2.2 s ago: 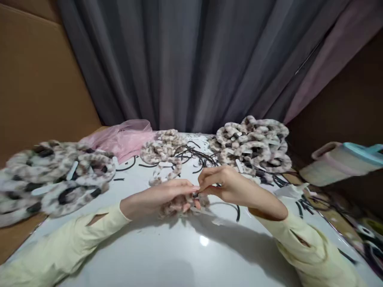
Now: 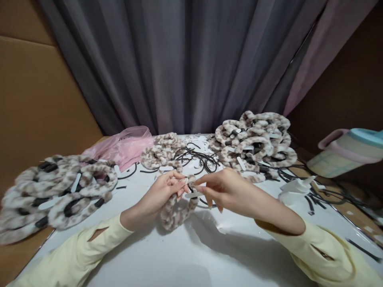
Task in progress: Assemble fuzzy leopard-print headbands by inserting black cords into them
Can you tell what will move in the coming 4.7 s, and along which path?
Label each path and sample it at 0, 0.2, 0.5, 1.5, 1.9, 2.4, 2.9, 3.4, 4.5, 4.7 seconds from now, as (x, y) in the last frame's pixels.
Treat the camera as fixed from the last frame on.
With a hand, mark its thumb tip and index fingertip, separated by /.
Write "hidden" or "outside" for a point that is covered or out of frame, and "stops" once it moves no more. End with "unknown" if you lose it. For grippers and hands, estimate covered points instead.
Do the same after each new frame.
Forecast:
fuzzy leopard-print headband: (178, 211) (177, 210) (176, 202) (181, 176) (181, 175) (186, 188) (192, 197) (196, 204) (201, 207) (202, 200)
black cord: (193, 190) (189, 187) (185, 181) (185, 180) (188, 183) (193, 198) (211, 207) (204, 192) (205, 202) (204, 195)
left hand: (190, 180)/(186, 180) (187, 186)/(181, 184) (182, 183)/(175, 180) (182, 178)/(182, 175) (179, 185)/(183, 192) (184, 191)/(184, 197) (182, 198)/(191, 200) (191, 210)/(205, 208) (206, 215)/(207, 209) (201, 199)/(202, 205)
right hand: (200, 187)/(194, 194) (195, 193)/(188, 197) (185, 191)/(178, 187) (185, 179)/(191, 188) (189, 179)/(190, 185) (196, 188)/(201, 194) (203, 188)/(197, 196) (206, 189)/(194, 189) (214, 202)/(205, 206) (213, 197)/(206, 201)

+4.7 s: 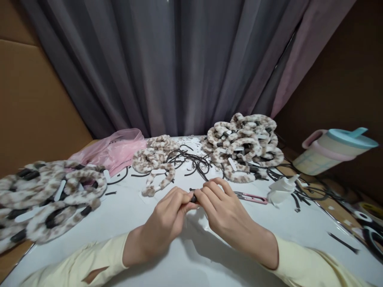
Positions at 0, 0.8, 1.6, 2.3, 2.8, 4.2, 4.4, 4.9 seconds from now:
fuzzy leopard-print headband: (191, 203) (195, 194) (192, 187) (201, 185) (202, 186) (207, 193) (207, 192) (209, 189)
black cord: (194, 198) (198, 198) (197, 177) (202, 191) (206, 195) (210, 181) (210, 180) (212, 184)
left hand: (190, 201)/(192, 208) (193, 185)/(195, 187) (197, 161)/(191, 170) (205, 170)/(202, 180) (204, 173)/(201, 182) (210, 194)/(218, 189) (214, 192)/(216, 189) (217, 192)/(213, 188)
right hand: (202, 199)/(196, 203) (206, 195)/(197, 189) (193, 191)/(191, 174) (204, 186)/(207, 196) (214, 185)/(215, 195) (212, 189)/(211, 193) (212, 184)/(212, 187) (218, 181)/(213, 187)

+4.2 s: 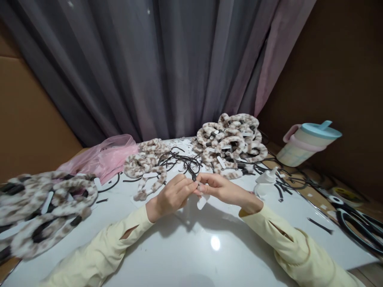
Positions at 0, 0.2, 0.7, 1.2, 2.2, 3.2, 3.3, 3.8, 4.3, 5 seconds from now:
fuzzy leopard-print headband: (193, 191) (193, 190) (195, 187) (194, 188) (188, 181) (186, 181) (186, 180) (186, 184) (191, 184) (194, 190)
black cord: (195, 179) (196, 179) (196, 182) (195, 178) (187, 174) (185, 186) (185, 186) (190, 190) (190, 179) (195, 190)
left hand: (195, 191)/(202, 187) (199, 190)/(200, 186) (201, 190)/(197, 186) (194, 179)/(192, 179) (190, 164)/(185, 170) (189, 168)/(186, 169) (189, 168)/(186, 169) (190, 170)/(187, 177) (191, 171)/(189, 179) (197, 178)/(193, 186)
right hand: (196, 186)/(197, 191) (197, 182)/(198, 185) (203, 179)/(198, 184) (200, 178)/(195, 181) (189, 179)/(189, 191) (188, 182)/(189, 198) (188, 181)/(190, 198) (190, 178)/(192, 189) (199, 177)/(194, 182) (200, 173)/(197, 180)

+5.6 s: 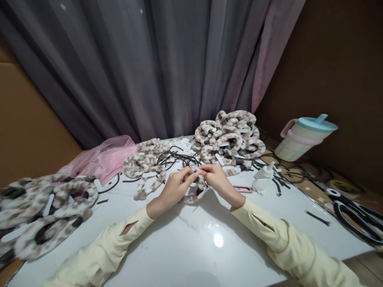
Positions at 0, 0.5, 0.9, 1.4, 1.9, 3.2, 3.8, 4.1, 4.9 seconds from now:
fuzzy leopard-print headband: (191, 191) (187, 197) (188, 198) (187, 198) (189, 199) (183, 197) (188, 199) (191, 189) (199, 191)
black cord: (199, 190) (198, 189) (197, 190) (198, 192) (193, 188) (192, 185) (194, 178) (197, 173) (195, 177)
left hand: (197, 175)/(194, 181) (194, 169)/(190, 176) (195, 172)/(192, 180) (195, 175)/(193, 182) (197, 177)/(194, 184) (192, 207)/(188, 194) (195, 173)/(190, 188) (191, 173)/(187, 186) (196, 182)/(190, 194)
right hand: (196, 170)/(196, 177) (193, 179)/(195, 174) (193, 179)/(197, 185) (196, 184)/(194, 178) (200, 179)/(192, 179) (188, 192)/(192, 198) (193, 183)/(193, 183) (194, 179)/(193, 182) (193, 172)/(198, 185)

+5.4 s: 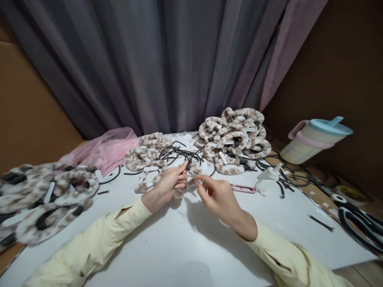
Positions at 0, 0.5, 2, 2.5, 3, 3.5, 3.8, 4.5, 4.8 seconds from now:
fuzzy leopard-print headband: (187, 184) (190, 183) (192, 175) (195, 180) (198, 190) (201, 197) (204, 197) (198, 202) (187, 192)
black cord: (190, 174) (193, 171) (195, 174) (195, 180) (198, 180) (202, 191) (204, 193) (200, 197) (198, 198)
left hand: (191, 161)/(185, 172) (196, 164)/(189, 176) (192, 170)/(189, 178) (195, 173)/(188, 182) (201, 179)/(189, 186) (203, 185)/(196, 196) (207, 200)/(195, 202) (198, 210)/(193, 213) (197, 210)/(188, 212)
right hand: (199, 181)/(194, 176) (194, 181)/(193, 188) (195, 180)/(192, 187) (208, 180)/(199, 182) (203, 177)/(205, 186) (197, 175)/(202, 184) (198, 184)/(203, 188) (197, 201)/(196, 203) (193, 202)/(195, 202)

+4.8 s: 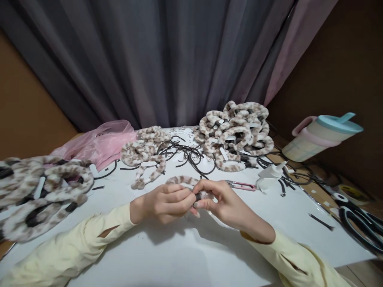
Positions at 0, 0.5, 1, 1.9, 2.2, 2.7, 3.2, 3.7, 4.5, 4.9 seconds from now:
fuzzy leopard-print headband: (187, 190) (192, 192) (194, 193) (195, 197) (196, 197) (194, 196) (194, 196) (192, 196) (186, 188) (188, 190)
left hand: (197, 210)/(187, 211) (195, 205)/(191, 204) (192, 188)/(192, 199) (191, 197)/(190, 200) (190, 198)/(191, 202) (190, 198)/(191, 201) (190, 199)/(190, 202) (190, 196)/(189, 202) (193, 199)/(190, 201) (195, 203)/(192, 207)
right hand: (192, 201)/(195, 201) (203, 197)/(196, 198) (202, 198)/(191, 189) (207, 194)/(201, 191) (210, 198)/(200, 194) (209, 197)/(196, 193) (208, 200)/(193, 194) (206, 199)/(192, 193) (202, 204)/(192, 197) (200, 203)/(192, 202)

